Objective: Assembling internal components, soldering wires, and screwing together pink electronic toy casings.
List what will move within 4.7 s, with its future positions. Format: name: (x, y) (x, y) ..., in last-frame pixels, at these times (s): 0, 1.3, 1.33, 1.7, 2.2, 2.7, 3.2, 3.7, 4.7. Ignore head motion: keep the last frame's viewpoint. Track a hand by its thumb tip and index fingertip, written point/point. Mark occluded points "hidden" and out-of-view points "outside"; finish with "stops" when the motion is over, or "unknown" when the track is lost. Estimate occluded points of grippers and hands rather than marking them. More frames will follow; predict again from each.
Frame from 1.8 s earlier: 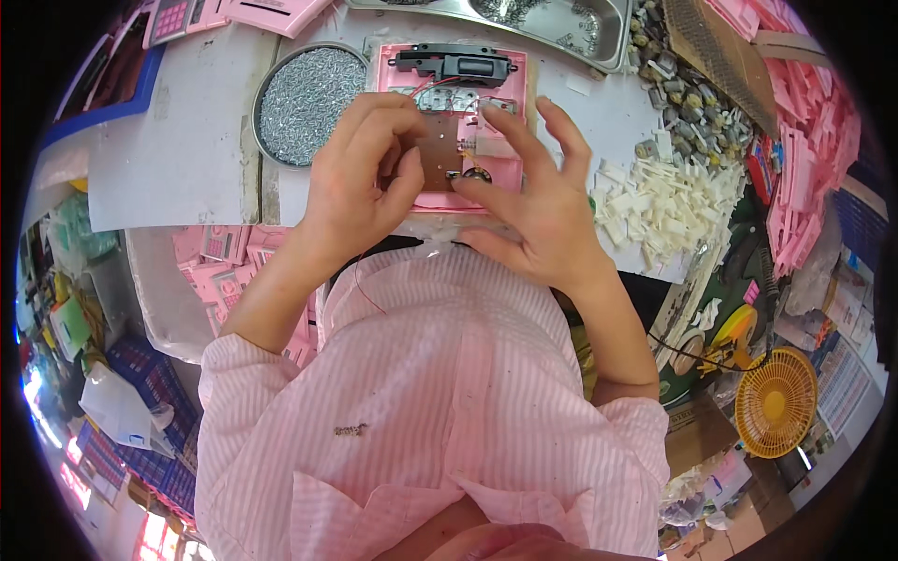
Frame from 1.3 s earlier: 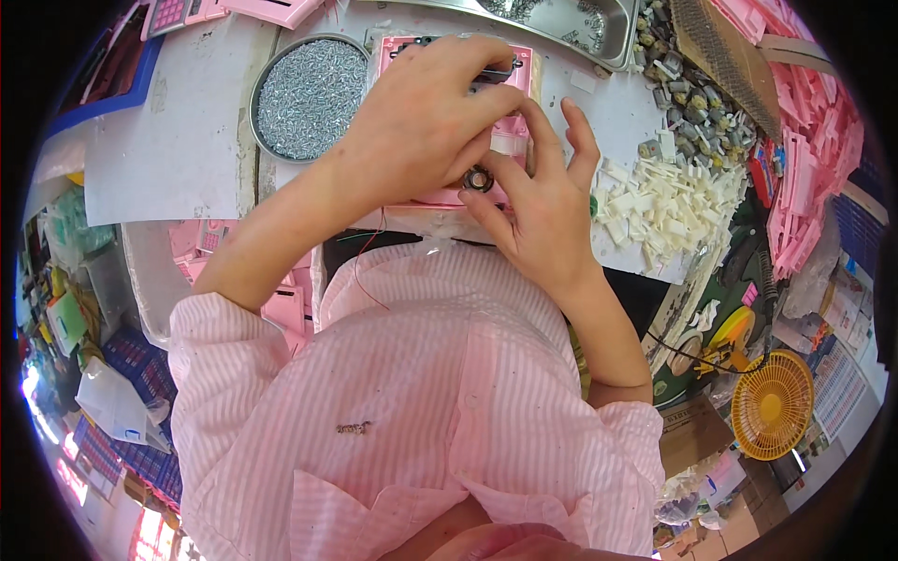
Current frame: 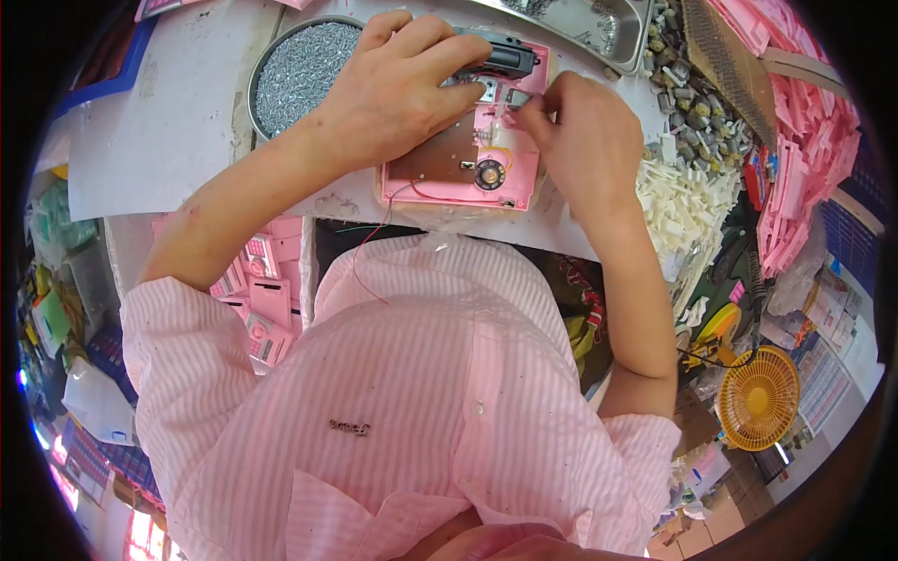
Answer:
pink plastic back cover: hidden hidden hidden hidden hidden (860, 211) (509, 29) (489, 108) (467, 112)
left hand: (457, 105)/(475, 91) (444, 80)/(444, 62) (444, 80)/(446, 60) (431, 141)/(475, 96) (416, 182)/(484, 115) (497, 142)/(558, 40) (458, 33)/(471, 3) (442, 136)/(423, 44) (330, 77)/(317, 72)
right hand: (532, 108)/(547, 107) (615, 164)/(618, 158) (620, 169)/(623, 163) (792, 160)/(796, 161) (788, 178)/(793, 177) unknown

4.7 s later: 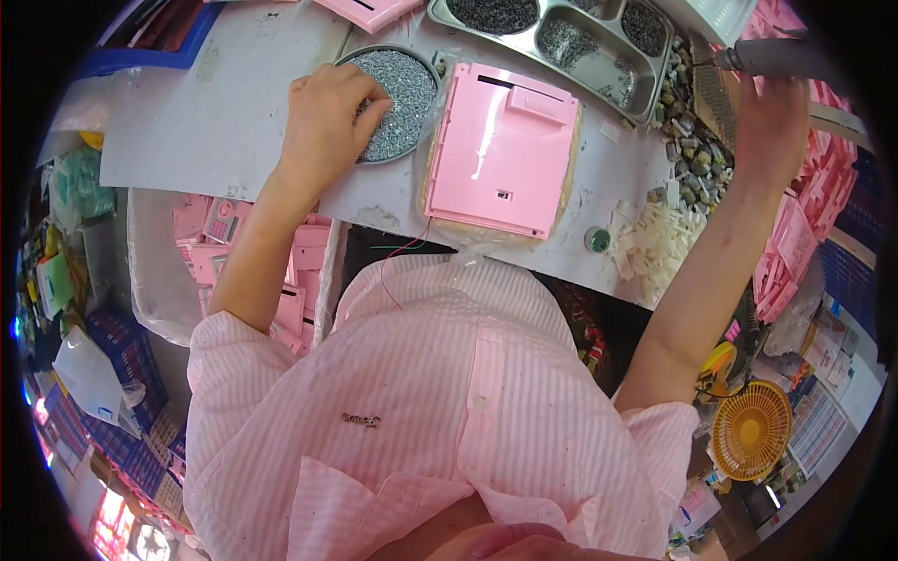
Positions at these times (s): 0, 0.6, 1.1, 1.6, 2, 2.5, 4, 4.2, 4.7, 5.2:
gray electric screwdriver: (779, 59) (762, 220) (731, 289) (732, 283) (684, 291) (724, 305) (753, 262) (754, 270) (748, 284) (747, 284)
left hand: (384, 101)/(372, 94) (487, 202)/(484, 193) (526, 238)/(522, 222) (515, 228)/(511, 214) (527, 229)/(506, 214) (529, 247)/(540, 232) (522, 202)/(531, 188) (525, 206)/(534, 193) (531, 220)/(525, 209) (528, 224)/(530, 208)
right hand: (780, 73)/(781, 55) (694, 195)/(712, 83) (653, 273)/(687, 142) (614, 249)/(653, 157) (578, 241)/(606, 212) (654, 296)/(683, 229) (697, 254)/(709, 154) (692, 255)/(711, 164) (693, 274)/(713, 182) (682, 261)/(701, 177)

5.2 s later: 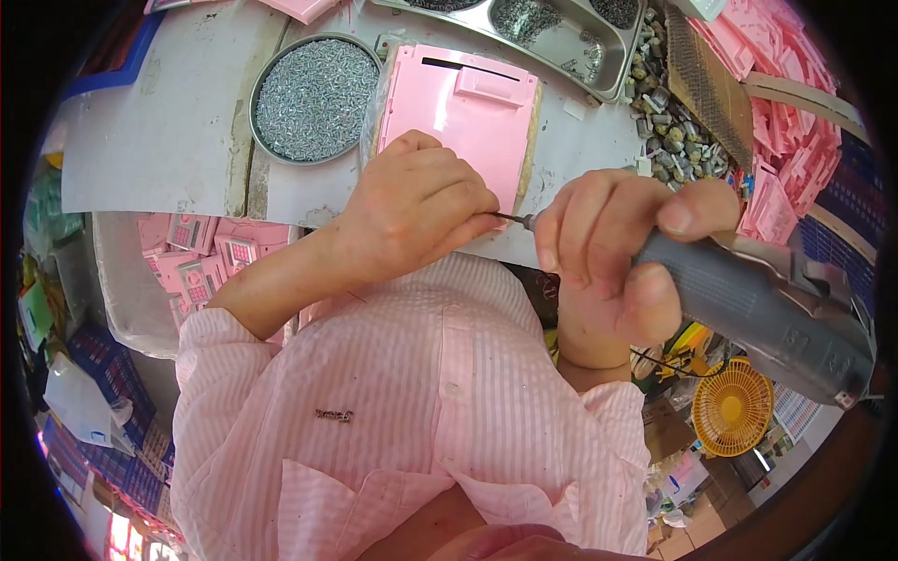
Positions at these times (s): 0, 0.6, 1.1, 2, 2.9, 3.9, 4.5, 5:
pink toy casing with circuit boards: (455, 137) (455, 137) (455, 137) (455, 137) (455, 137) (455, 137) (455, 137) (470, 149)
gray electric screwdriver: (730, 299) (703, 78) (743, 172) outside (672, 100) (697, 140) (578, 206) (830, 251)
left hand: (486, 219)/(487, 203) (477, 151)/(445, 146) (458, 138)/(462, 124) (337, 85)/(325, 85) (382, 149)/(372, 129) (381, 159)/(372, 150) (298, 127)/(293, 88) (501, 84)/(517, 44)
right hand: (656, 290)/(687, 187) (607, 37)/(631, 19) (646, 103)/outside outside (392, 71)/outside (406, 104)/outside (363, 218)/(386, 177) (785, 423)/(844, 285)

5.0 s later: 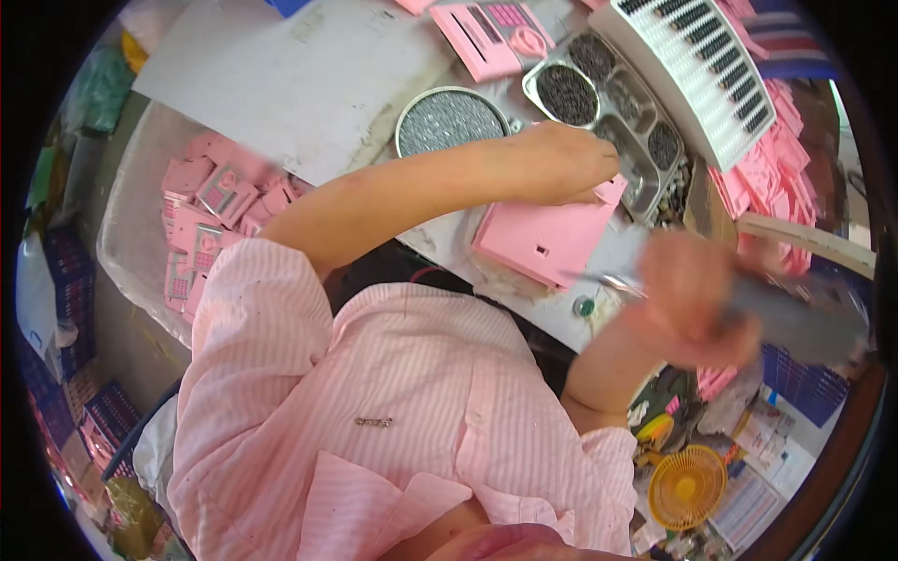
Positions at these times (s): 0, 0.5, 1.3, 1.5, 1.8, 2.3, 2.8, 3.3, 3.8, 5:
gray electric screwdriver: (772, 311) (740, 248) (749, 241) stops
pink toy casing with circuit boards: (491, 38) (491, 38) (550, 222) (546, 225) (542, 218) stops
small round speaker: hidden hidden hidden hidden hidden hidden hidden hidden (650, 273) (555, 269)
left hand: (588, 192)/(606, 169) (408, 61)/(426, 28) (557, 141)/(578, 116) (491, 266)/(509, 251) (482, 259)/(490, 248) (546, 273)/(559, 264) (487, 290)/(507, 281) (434, 286)/(440, 280) (465, 257)/(470, 243) (462, 256)/(477, 245)
right hand: (754, 342)/(760, 277) (697, 235)/(743, 212) (592, 232)/(576, 209) (572, 238)/(572, 246) (562, 247)/(576, 248) (559, 303)/(576, 253) (509, 303)/(527, 270) (474, 266)/(489, 252) (628, 255)/(633, 250) (562, 276)/(570, 262)

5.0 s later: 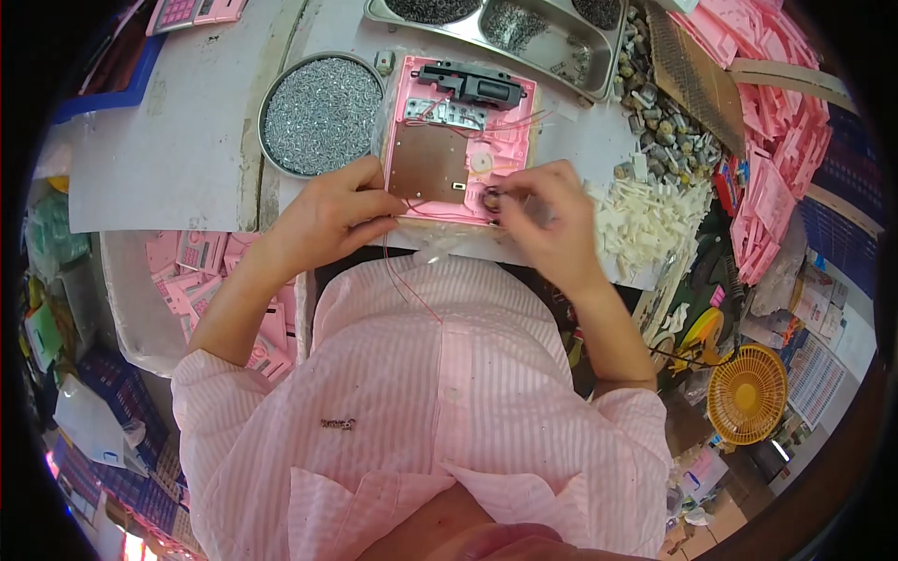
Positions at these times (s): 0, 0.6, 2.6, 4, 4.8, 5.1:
white plastic latch with spring: hidden hidden (577, 198) (492, 167) hidden hidden
left hand: (388, 227)/(397, 209) (389, 225)/(398, 208) (483, 163)/(466, 154) (451, 213)/(490, 165) (514, 165)/(542, 149) (589, 152)/(613, 150)
right hand: (513, 200)/(515, 180) (483, 214)/(498, 201) (579, 218)/(579, 188) (502, 186)/(503, 167) (637, 106)/(646, 104) (621, 104)/(628, 91)

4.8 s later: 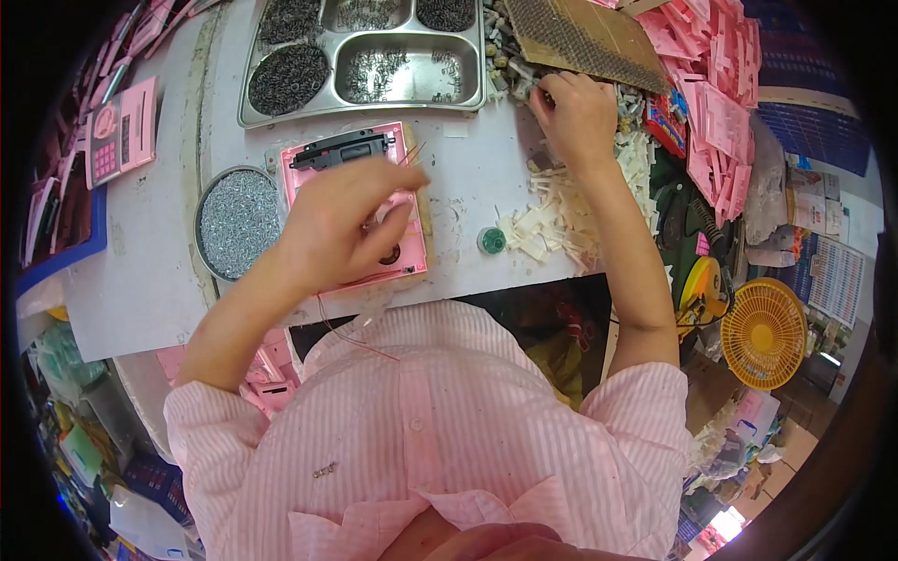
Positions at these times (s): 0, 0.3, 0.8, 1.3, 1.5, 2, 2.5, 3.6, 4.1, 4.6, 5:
small silver motor: hidden hidden hidden (545, 169) (543, 168) (511, 183) (470, 233) (513, 230) (447, 265) (446, 288) (434, 288)
left hand: (401, 214)/(418, 189) (465, 171)/(487, 159) (529, 76)/(532, 66) (554, 48)/(544, 41) (564, 44)/(550, 34) (460, 161)/(465, 143) (458, 236)/(461, 224) (420, 284)/(424, 270) (425, 292)/(421, 244) (415, 292)/(412, 275) (407, 292)/(406, 282)
right hand: (531, 91)/(540, 85) (517, 96)/(519, 79) (504, 129)/(510, 125) (554, 187)/(560, 183) (549, 185)/(553, 179) (516, 196)/(506, 171) (477, 240)/(479, 227) (510, 253)/(509, 217) (451, 284)/(446, 236) (442, 298)/(449, 268) (430, 302)/(434, 283)

